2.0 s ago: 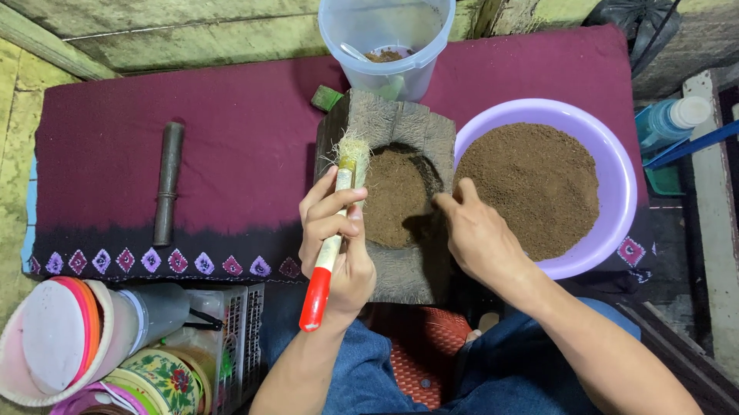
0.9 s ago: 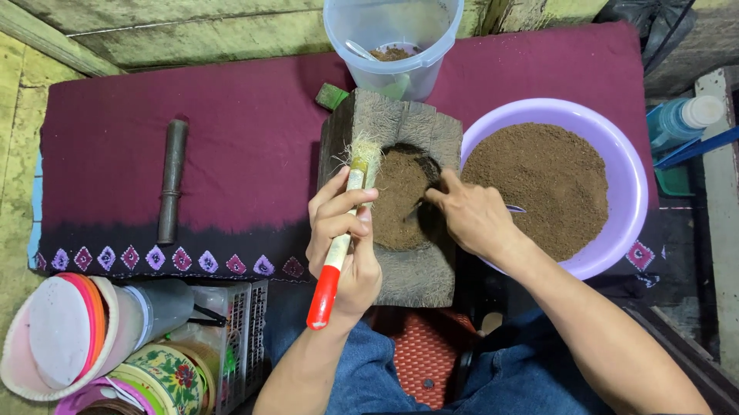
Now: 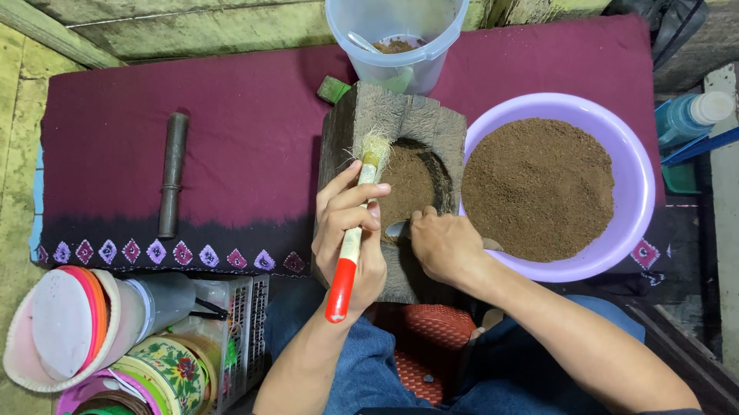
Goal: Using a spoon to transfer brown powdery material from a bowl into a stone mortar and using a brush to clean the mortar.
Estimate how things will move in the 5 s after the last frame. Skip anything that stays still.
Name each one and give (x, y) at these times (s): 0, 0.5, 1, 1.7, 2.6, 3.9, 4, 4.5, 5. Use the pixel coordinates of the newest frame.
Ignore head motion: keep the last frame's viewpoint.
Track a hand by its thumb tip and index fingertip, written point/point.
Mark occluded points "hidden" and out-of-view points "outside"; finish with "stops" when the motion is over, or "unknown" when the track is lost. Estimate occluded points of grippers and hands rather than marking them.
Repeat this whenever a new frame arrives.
paintbrush with red-tipped handle: (357, 225) (347, 218) (315, 201) (405, 203) (296, 210) (308, 198) (310, 197) (313, 199) (316, 196)
metal spoon: (406, 231) (392, 228) (414, 210) (530, 180) (455, 157) (440, 171) (436, 180) (437, 177) (436, 173)
left hand: (376, 200)/(378, 228) (372, 196)/(370, 225) (347, 195)/(292, 186) (415, 203)/(425, 181) (317, 198)/(299, 211) (333, 196)/(322, 207) (333, 196)/(324, 207) (335, 196)/(329, 207) (337, 195)/(333, 204)
right hand: (428, 230)/(428, 226) (410, 233)/(410, 225) (419, 223)/(418, 222) (542, 186)/(542, 184) (453, 164)/(462, 148) (437, 198)/(438, 191) (435, 191)/(442, 182) (435, 186)/(439, 174) (432, 182)/(437, 169)

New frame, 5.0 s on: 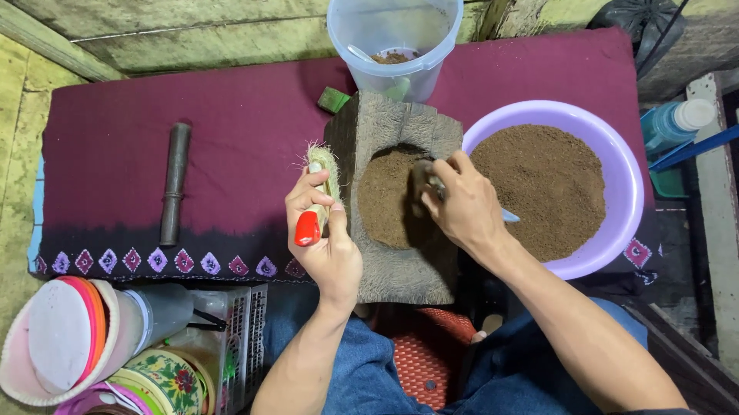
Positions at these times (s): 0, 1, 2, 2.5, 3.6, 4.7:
paintbrush with red-tipped handle: (318, 201) (317, 199) (321, 195) (322, 194) (327, 190) (298, 220)
metal spoon: (432, 180) (435, 178) (445, 199) (443, 190) (433, 192) (415, 213)
left hand: (337, 200)/(334, 209) (337, 199)/(334, 208) (339, 201)/(338, 208) (340, 200)/(339, 207) (344, 198)/(344, 203) (333, 205)/(271, 190)
right hand: (428, 189)/(433, 176) (426, 188)/(433, 175) (444, 212)/(446, 199) (453, 205)/(445, 206) (438, 205)/(438, 210) (420, 221)/(433, 234)

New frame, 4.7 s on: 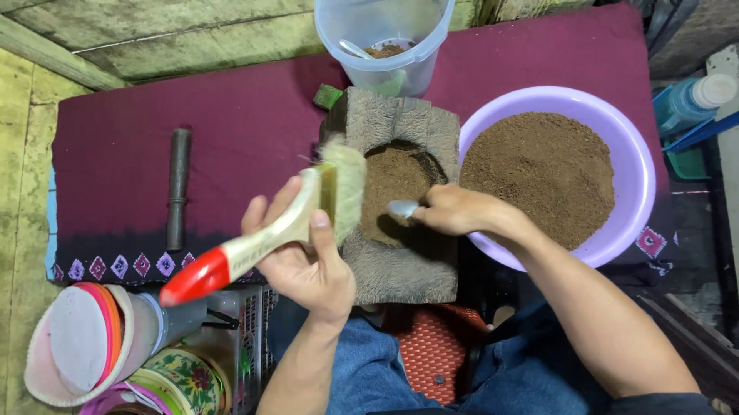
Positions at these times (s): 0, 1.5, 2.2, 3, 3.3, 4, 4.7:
paintbrush with red-tipped handle: (283, 225) (390, 197) (301, 209) (308, 179) (312, 179) (318, 180) (321, 179)
metal spoon: (411, 210) (537, 169) (453, 162) (386, 169) (394, 156) (378, 176) (389, 173)
left hand: (318, 208)/(254, 196) (402, 211)/(401, 187) (319, 196)/(309, 209) (328, 175)/(323, 190) (339, 178)/(326, 191) (340, 179)/(331, 192) (342, 177)/(335, 188)
right hand: (416, 218)/(431, 230) (552, 170)/(544, 162) (470, 170)/(464, 161) (401, 174)/(400, 158) (410, 171)/(404, 153) (390, 189)/(387, 171) (404, 183)/(404, 178)

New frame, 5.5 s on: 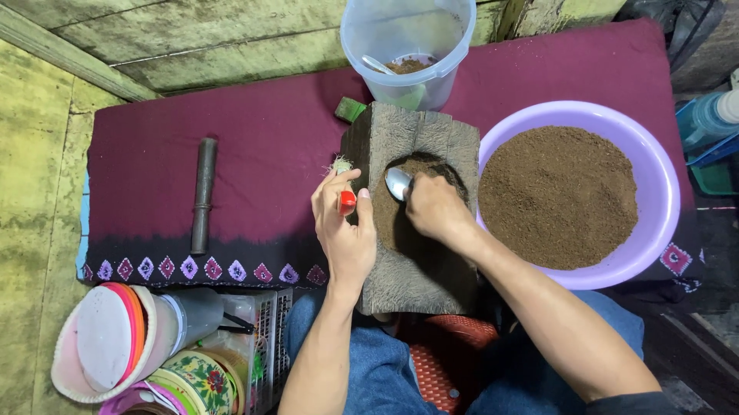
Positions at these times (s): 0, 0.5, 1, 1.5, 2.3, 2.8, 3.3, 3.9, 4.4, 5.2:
metal spoon: (404, 187) (407, 189) (393, 214) (399, 189) (399, 189) (418, 184) (399, 203) (395, 218) (399, 190) (394, 206)
right hand: (411, 197)/(417, 196) (417, 194)/(423, 193) (413, 216)/(404, 211) (417, 188)/(411, 186) (418, 195)/(414, 190) (434, 187)/(435, 183) (422, 206)/(415, 196) (418, 216)/(407, 208) (419, 189)/(413, 186) (414, 204)/(408, 203)

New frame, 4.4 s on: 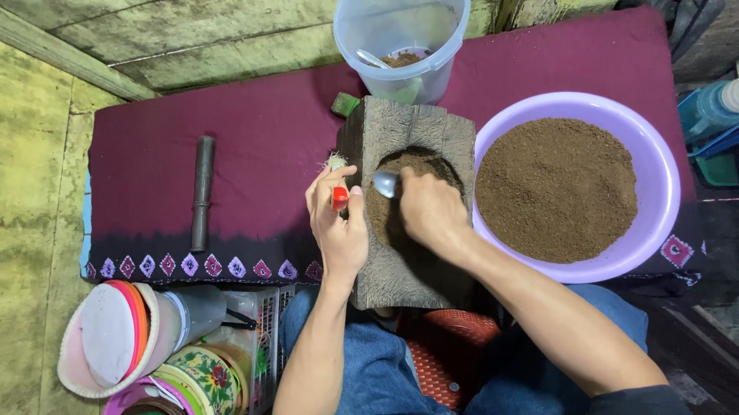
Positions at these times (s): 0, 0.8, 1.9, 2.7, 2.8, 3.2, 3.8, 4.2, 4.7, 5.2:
metal spoon: (394, 186) (389, 201) (421, 176) (406, 179) (398, 187) (414, 176) (413, 177) (393, 219) (391, 199) (402, 175)
right hand: (413, 184)/(408, 182) (409, 199)/(403, 198) (432, 181)/(441, 177) (424, 184)/(424, 180) (419, 188)/(416, 181) (435, 179)/(432, 176) (426, 181)/(430, 174) (422, 219)/(407, 210) (412, 200)/(406, 197) (423, 176)/(418, 176)

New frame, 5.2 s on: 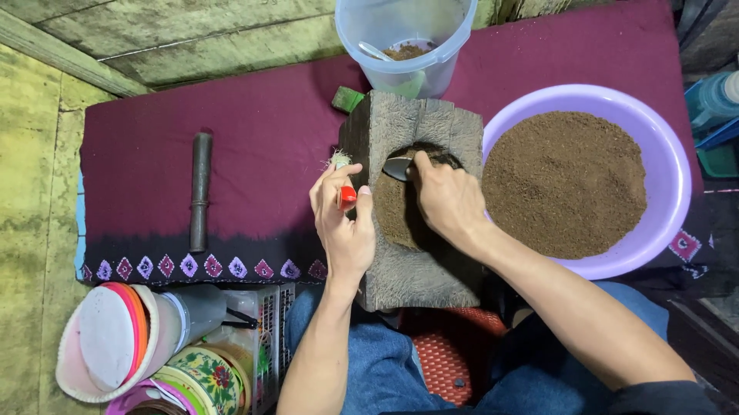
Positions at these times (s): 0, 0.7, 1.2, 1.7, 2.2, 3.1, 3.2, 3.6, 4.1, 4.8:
metal spoon: (405, 169) (407, 169) (414, 174) (395, 189) (408, 174) (400, 193) (409, 178) (393, 200) (399, 181) (394, 188)
right hand: (427, 170)/(422, 170) (428, 167)/(423, 174) (424, 177)/(433, 180) (414, 183)/(411, 187) (422, 177)/(427, 176) (424, 189)/(416, 188) (430, 178)/(429, 176) (411, 192)/(411, 201) (415, 170)/(419, 179) (413, 179)/(412, 186)

